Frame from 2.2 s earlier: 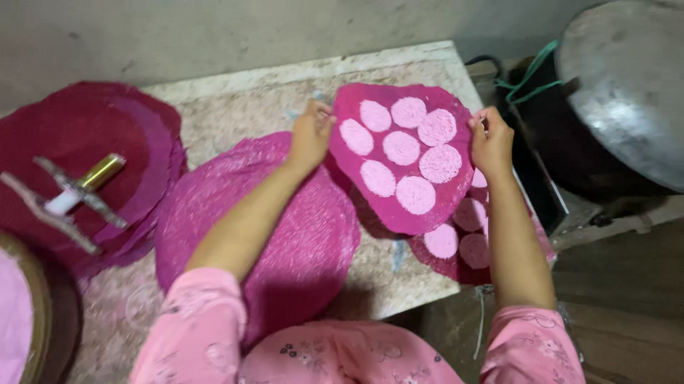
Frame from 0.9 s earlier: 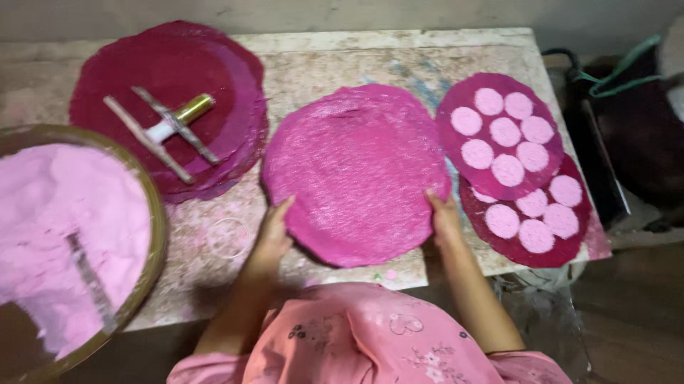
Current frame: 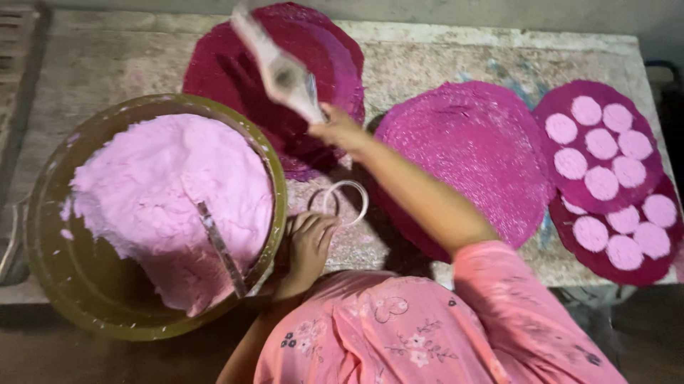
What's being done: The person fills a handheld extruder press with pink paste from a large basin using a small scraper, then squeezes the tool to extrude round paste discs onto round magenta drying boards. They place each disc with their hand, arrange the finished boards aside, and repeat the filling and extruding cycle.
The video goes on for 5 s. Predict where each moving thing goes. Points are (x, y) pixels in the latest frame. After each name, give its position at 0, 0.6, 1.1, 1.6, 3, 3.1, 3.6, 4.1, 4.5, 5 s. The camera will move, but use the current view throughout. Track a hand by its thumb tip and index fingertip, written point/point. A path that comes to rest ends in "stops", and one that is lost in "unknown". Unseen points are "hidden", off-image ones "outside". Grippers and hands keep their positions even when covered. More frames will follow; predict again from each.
small white ring mold: (345, 202) (410, 186) (410, 186) (410, 186) (410, 186) (410, 186) (411, 182) (423, 147) stops
brass press barrel with metal handles: (305, 91) (431, 180) (431, 178) (432, 179) (440, 142) (482, 133) (552, 140) (528, 145) (446, 146) (439, 144)
white press plunger with wooden handles: (283, 77) (472, 150) (456, 147) (453, 153) (480, 133) (528, 132) (594, 139) (564, 147) (465, 121) (453, 122)
left hand: (334, 227)/(336, 222) (356, 123)/(395, 103) (358, 102)/(375, 104) (359, 104)/(377, 114) (386, 130)/(397, 115) (405, 185)/(400, 145) (409, 211)/(405, 150) (430, 150)/(416, 103) (362, 66)/(397, 80) (359, 73)/(385, 90)
right hand: (304, 131)/(305, 104) (505, 194)/(461, 202) (493, 163)/(480, 199) (478, 168)/(482, 203) (512, 175)/(475, 183) (550, 177)/(498, 176) (605, 192)/(546, 171) (572, 186)/(521, 187) (490, 134)/(489, 173) (476, 129)/(485, 157)

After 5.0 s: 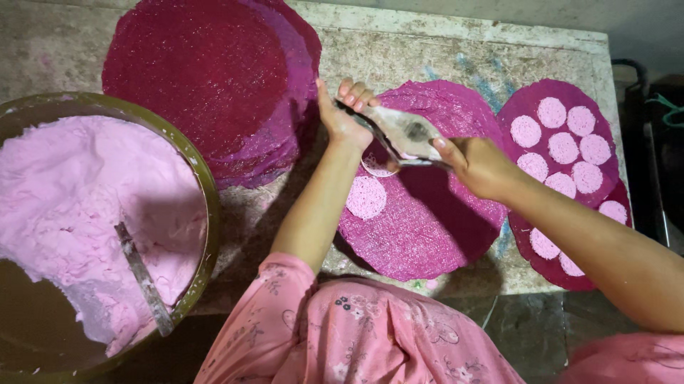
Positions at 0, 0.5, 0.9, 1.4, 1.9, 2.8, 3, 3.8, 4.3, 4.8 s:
brass press barrel with metal handles: (398, 153) (384, 149) (473, 136) (500, 165) (296, 258) (94, 263) (33, 290) (20, 315) (29, 291) (103, 262)
white press plunger with wooden handles: (410, 131) (395, 135) (495, 125) (522, 157) (353, 278) (101, 191) outside outside outside (116, 203)
narrow metal scraper: (143, 278) (143, 278) (143, 278) (143, 278) (143, 278) (143, 278) (185, 259) (148, 268) (179, 275) (137, 271)
left hand: (312, 70)/(341, 90) (301, 67)/(331, 88) (374, 137)/(396, 131) (354, 189)/(370, 171) (331, 320)/(368, 280) (118, 282)/(133, 264) (80, 275)/(65, 270) (50, 287)/outside (58, 273)/outside (130, 253)/(105, 229)
right hand: (435, 139)/(446, 166) (420, 141)/(424, 158) (531, 153)/(501, 180) (543, 203)/(494, 211) (390, 305)/(400, 248) (150, 172)/(114, 166) (197, 253)/(197, 237) (183, 263)/(158, 262) (233, 250)/(194, 247) (153, 254)/(129, 244)

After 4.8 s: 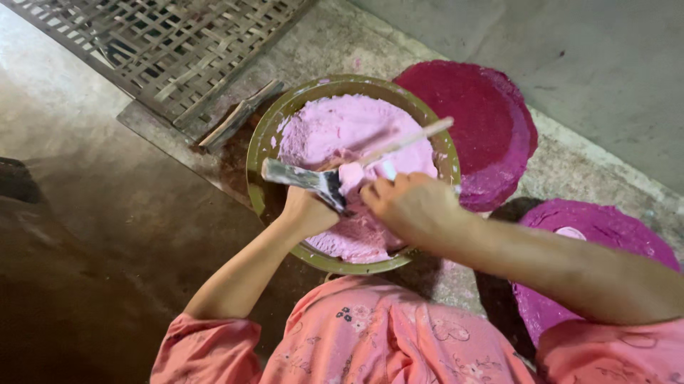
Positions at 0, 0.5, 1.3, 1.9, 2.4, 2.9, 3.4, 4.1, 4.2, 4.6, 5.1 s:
brass press barrel with metal handles: (331, 190) (316, 158) (340, 180) (318, 183) (311, 181) (298, 169) (312, 183) (302, 153) (295, 143) (295, 138) (350, 194)
white press plunger with wooden handles: (372, 159) (341, 95) (374, 128) (371, 138) (354, 134) (344, 118) (363, 136) (323, 92) (312, 85) (302, 87) (406, 121)
narrow metal scraper: (395, 208) (371, 188) (402, 174) (405, 169) (395, 172) (401, 161) (409, 166) (356, 189) (366, 199) (349, 184) (343, 202)
left hand: (352, 196)/(350, 171) (324, 155)/(321, 124) (344, 171)/(338, 135) (350, 193)/(344, 160) (332, 181)/(333, 154) (333, 173)/(330, 152) (335, 181)/(338, 157) (308, 149)/(310, 124) (306, 150)/(302, 124) (302, 148)/(268, 101) (361, 211)/(367, 195)
right hand: (392, 205)/(380, 189) (380, 202)/(369, 173) (415, 181)/(407, 176) (436, 178)/(418, 166) (422, 192)/(414, 179) (448, 181)/(433, 169) (438, 190)/(423, 173) (364, 208)/(355, 175) (371, 205)/(359, 174) (357, 202)/(346, 173) (441, 172)/(426, 133)

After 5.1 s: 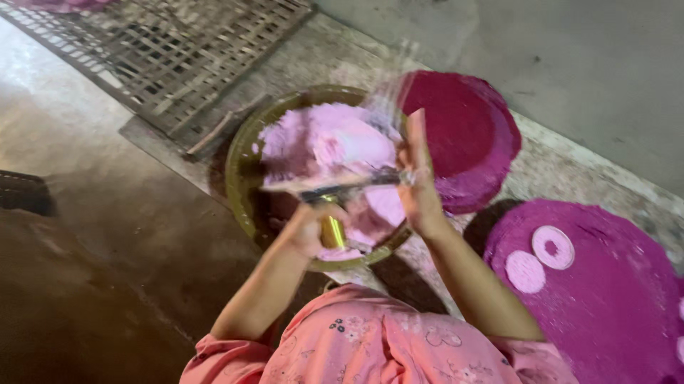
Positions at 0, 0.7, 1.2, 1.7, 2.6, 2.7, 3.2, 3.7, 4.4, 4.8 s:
small white ring mold: (553, 247) (553, 247) (553, 247) (553, 247) (537, 248) (534, 247) (550, 315) (543, 319) stops
brass press barrel with metal handles: (329, 195) (514, 312) (591, 291) (570, 241) (666, 283) (674, 298) outside (561, 341) (547, 320) (562, 309)
white press plunger with wooden handles: (374, 123) (591, 343) (662, 299) (615, 244) outside outside outside (624, 359) (586, 317) (596, 306)
narrow metal scraper: (319, 202) (312, 226) stops
left hand: (339, 212)/(346, 197) (532, 339)/(540, 322) (580, 186)/(663, 176) (563, 153)/(578, 160) (521, 270)/(538, 217) (519, 274)/(537, 217) (525, 338)/(559, 274) (554, 219)/(616, 249) (516, 217)/(530, 235) (536, 205)/(546, 225)
right hand: (407, 170)/(396, 134) (568, 357)/(623, 309) (677, 345)/(591, 336) (631, 286)/(589, 311) outside/(644, 317) outside/(642, 332) outside outside (620, 359)/outside (620, 343)/(596, 364)

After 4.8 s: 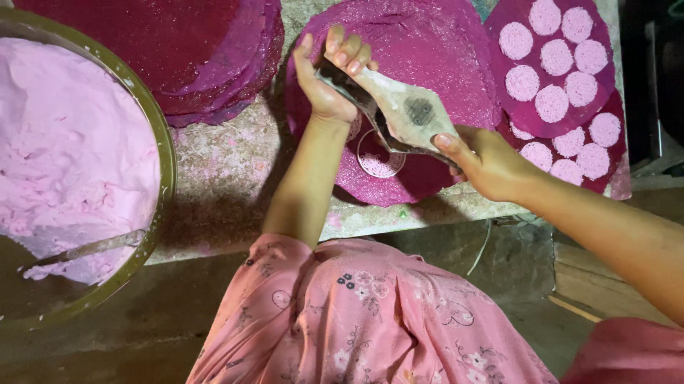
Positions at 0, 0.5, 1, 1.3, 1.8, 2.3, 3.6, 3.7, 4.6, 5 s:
small white ring mold: (382, 154) (382, 154) (382, 154) (382, 154) (393, 120) (390, 105) stops
brass press barrel with metal handles: (389, 133) (400, 140) (392, 126) (432, 110) (518, 131) (469, 130) (388, 94) (390, 103) (214, 309) outside
white press plunger with wooden handles: (413, 110) (423, 114) (413, 105) (478, 102) (561, 135) (504, 131) (401, 70) (405, 83) (239, 328) (205, 238)
left hand: (307, 35)/(330, 53) (317, 46)/(340, 64) (307, 27)/(336, 45) (366, 142)/(366, 92) (389, 153)/(390, 71) (384, 115)/(388, 83) outside/(325, 18) (307, 8)/(333, 30) (228, 302)/(248, 263) (54, 283)/(88, 254)
right hand: (439, 135)/(442, 155) (451, 138)/(454, 170) (442, 132)/(437, 148) (505, 157)/(457, 153) (560, 188)/(508, 159) (520, 169)/(468, 172) (422, 81)/(428, 98) (432, 89)/(435, 106) (262, 312)/(273, 273) (228, 207)/(229, 181)

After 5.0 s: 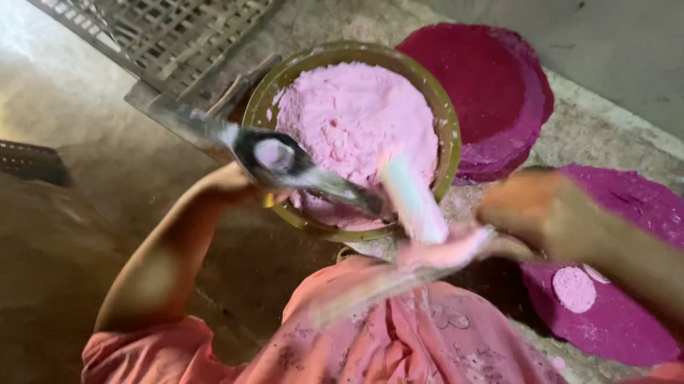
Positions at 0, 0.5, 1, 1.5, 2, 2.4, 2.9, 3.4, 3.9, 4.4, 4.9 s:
brass press barrel with metal handles: (274, 158) (275, 130) (259, 154) (282, 143) (279, 110) (343, 162) (311, 135) (319, 126) (344, 155) (339, 153) (315, 130)
white press plunger with wooden handles: (433, 247) (306, 72) (302, 93) (320, 78) (304, 47) (374, 116) (325, 80) (319, 60) (373, 108) (366, 107) (316, 69)
narrow metal scraper: (331, 205) (332, 197) (431, 145) (401, 116) (386, 158) (371, 156) (361, 111) (371, 139) (405, 146) (396, 148) (355, 142)
left hand: (308, 201)/(323, 197) (304, 148)/(306, 143) (286, 179)/(287, 149) (311, 164)/(313, 149) (310, 118)/(291, 83) (340, 156)/(343, 128) (329, 132)/(321, 108) (331, 133)/(321, 109) (350, 157)/(345, 120) (344, 168)/(342, 133) (324, 139)/(308, 111)
right hand: (480, 241)/(485, 225) (361, 203)/(360, 189) (450, 157)/(439, 154) (423, 136)/(405, 111) (404, 168)/(387, 150) (395, 173)/(390, 169) (405, 153)/(384, 122) (390, 167)/(379, 144) (387, 168)/(393, 163) (382, 171)/(381, 161) (380, 166)/(367, 140)

